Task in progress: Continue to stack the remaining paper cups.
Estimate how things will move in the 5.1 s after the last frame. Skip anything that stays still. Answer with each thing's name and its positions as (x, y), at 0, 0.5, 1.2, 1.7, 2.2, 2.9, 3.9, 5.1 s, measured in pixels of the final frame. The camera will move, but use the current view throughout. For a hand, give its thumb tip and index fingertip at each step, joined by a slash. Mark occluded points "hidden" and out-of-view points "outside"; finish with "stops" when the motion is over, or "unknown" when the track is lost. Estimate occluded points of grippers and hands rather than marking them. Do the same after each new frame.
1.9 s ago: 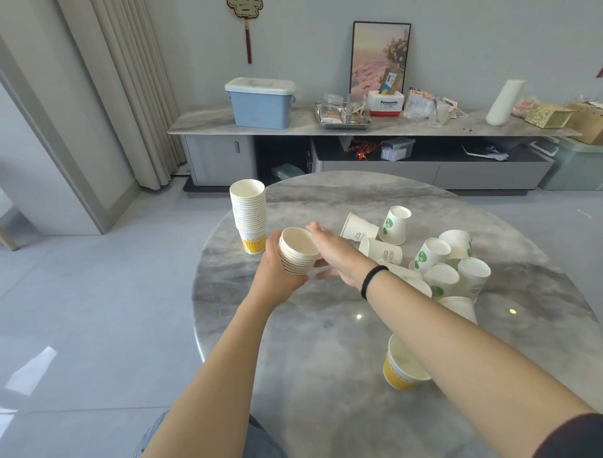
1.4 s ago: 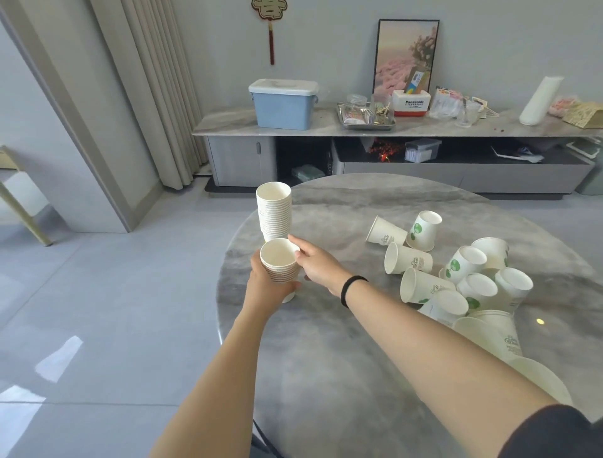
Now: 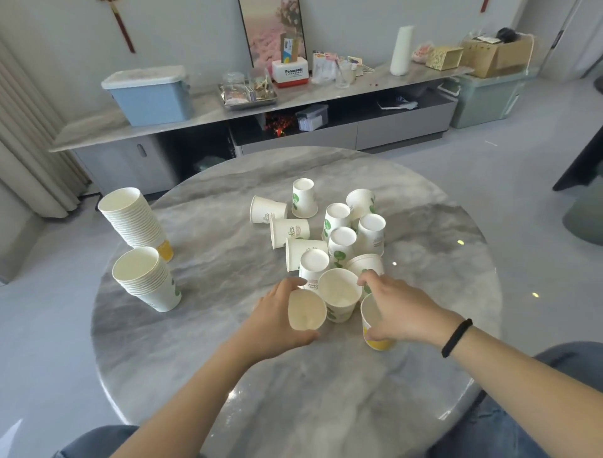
yellow paper cup: (306, 312) (312, 340) (253, 290) (85, 163) (130, 205) hidden hidden hidden
yellow paper cup: (376, 326) (350, 295) (249, 262) (67, 146) (124, 194) (119, 197) stops
white paper cup with green print: (289, 231) (289, 231) (289, 231) (289, 231) (289, 231) (289, 231) (289, 231) (283, 217)
white paper cup with green print: (301, 253) (301, 253) (301, 253) (301, 253) (301, 253) (301, 253) (238, 263) hidden
white paper cup with green print: (314, 266) (314, 266) (314, 266) (314, 266) (314, 266) (307, 275) (298, 255) (309, 215)
left hand: (321, 331)/(306, 279) (334, 349)/(316, 284) (276, 274)/(256, 231) (100, 145)/(46, 124) (143, 196)/(105, 184) (261, 226)/(255, 217) (218, 253)/(215, 241) (280, 200)/(290, 210)
right hand: (363, 331)/(359, 282) (343, 265)/(348, 254) (285, 246)/(263, 242) (208, 232)/(205, 215) (215, 242)/(209, 225) (299, 266)/(302, 236) (314, 240)/(313, 235) (312, 223)/(325, 209)

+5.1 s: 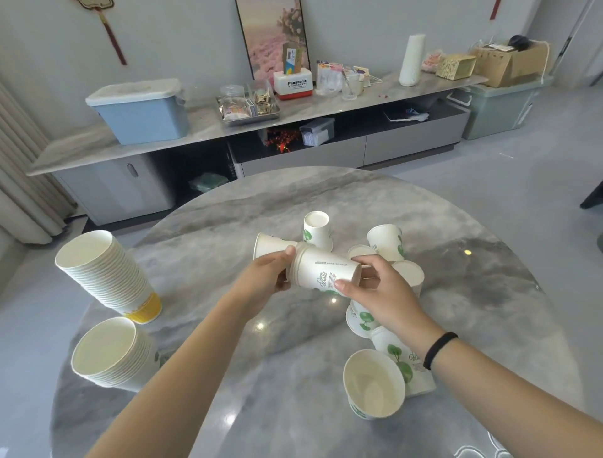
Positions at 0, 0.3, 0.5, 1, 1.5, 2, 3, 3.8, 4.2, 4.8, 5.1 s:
white paper cup with green print: (271, 247) (278, 250) (287, 247) hidden hidden hidden hidden hidden hidden hidden hidden
white paper cup with green print: (330, 271) (338, 260) (341, 258) (343, 198) (317, 219) (368, 208) (362, 259) (362, 259) hidden hidden hidden
white paper cup with green print: (385, 241) (385, 241) (385, 241) (385, 241) (385, 241) (385, 241) (390, 224) (369, 215) (370, 249) (383, 259) (383, 259)
white paper cup with green print: (363, 316) (363, 316) (363, 316) (363, 316) (363, 316) (363, 316) (363, 316) (363, 316) (363, 316) (368, 302) (358, 229)
white paper cup with green print: (408, 278) (408, 278) (408, 278) (408, 278) (408, 278) (408, 278) (408, 278) (408, 278) (408, 278) (412, 281) (424, 233)
left hand: (291, 247)/(304, 260) (270, 243)/(260, 234) (268, 232)/(275, 224) (303, 194)/(316, 193) (305, 224)/(317, 229) (342, 214)/(368, 220) (341, 238)/(341, 235) (351, 263)/(347, 229) (359, 277)/(355, 254) (377, 302)/(353, 278) (366, 227)/(340, 207)
right hand: (334, 282)/(349, 260) (343, 270)/(357, 248) (346, 267)/(360, 246) (339, 201)/(361, 176) (310, 222)/(316, 198) (358, 210)/(370, 175) (380, 229)/(403, 211) (345, 217)/(357, 173) (351, 249)/(355, 213) (403, 277)/(394, 249) (418, 217)/(423, 188)

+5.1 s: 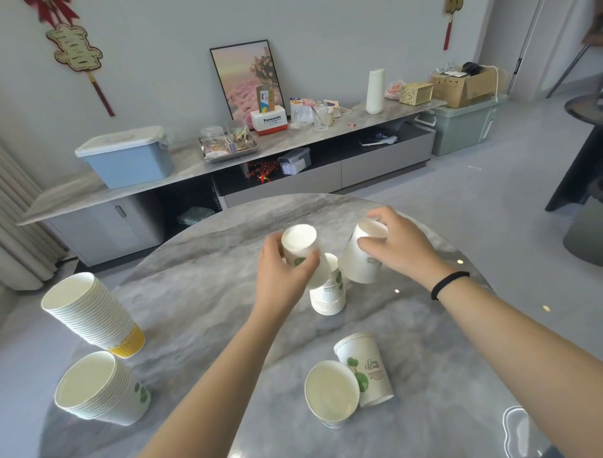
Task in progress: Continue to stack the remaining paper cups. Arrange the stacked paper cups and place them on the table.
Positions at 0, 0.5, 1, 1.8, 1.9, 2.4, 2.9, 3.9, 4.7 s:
white paper cup with green print: (303, 253) (326, 280) hidden hidden hidden hidden hidden hidden hidden
white paper cup with green print: (364, 251) (334, 238) (326, 279) (329, 291) (329, 291) (329, 291) (329, 291) hidden hidden
white paper cup with green print: (365, 369) (365, 369) (365, 369) (354, 370) (345, 365) (340, 253) (318, 240) (241, 316) hidden
white paper cup with green print: (332, 393) (332, 393) (332, 393) (290, 349) (294, 350) (309, 258) hidden hidden hidden
left hand: (315, 250)/(293, 235) (337, 282)/(316, 258) (328, 316)/(313, 293) (300, 352)/(279, 328) (299, 343)/(289, 329) (311, 253)/(312, 245) (304, 264)/(317, 273) (214, 290)/(201, 251) (61, 369)/(73, 338)
right hand: (362, 237)/(366, 212) (328, 233)/(338, 205) (335, 283)/(334, 248) (355, 393)/(347, 336) (347, 395)/(329, 339) (331, 260)/(353, 229) (300, 227)/(308, 194) (238, 312)/(249, 305) (83, 387)/(105, 342)

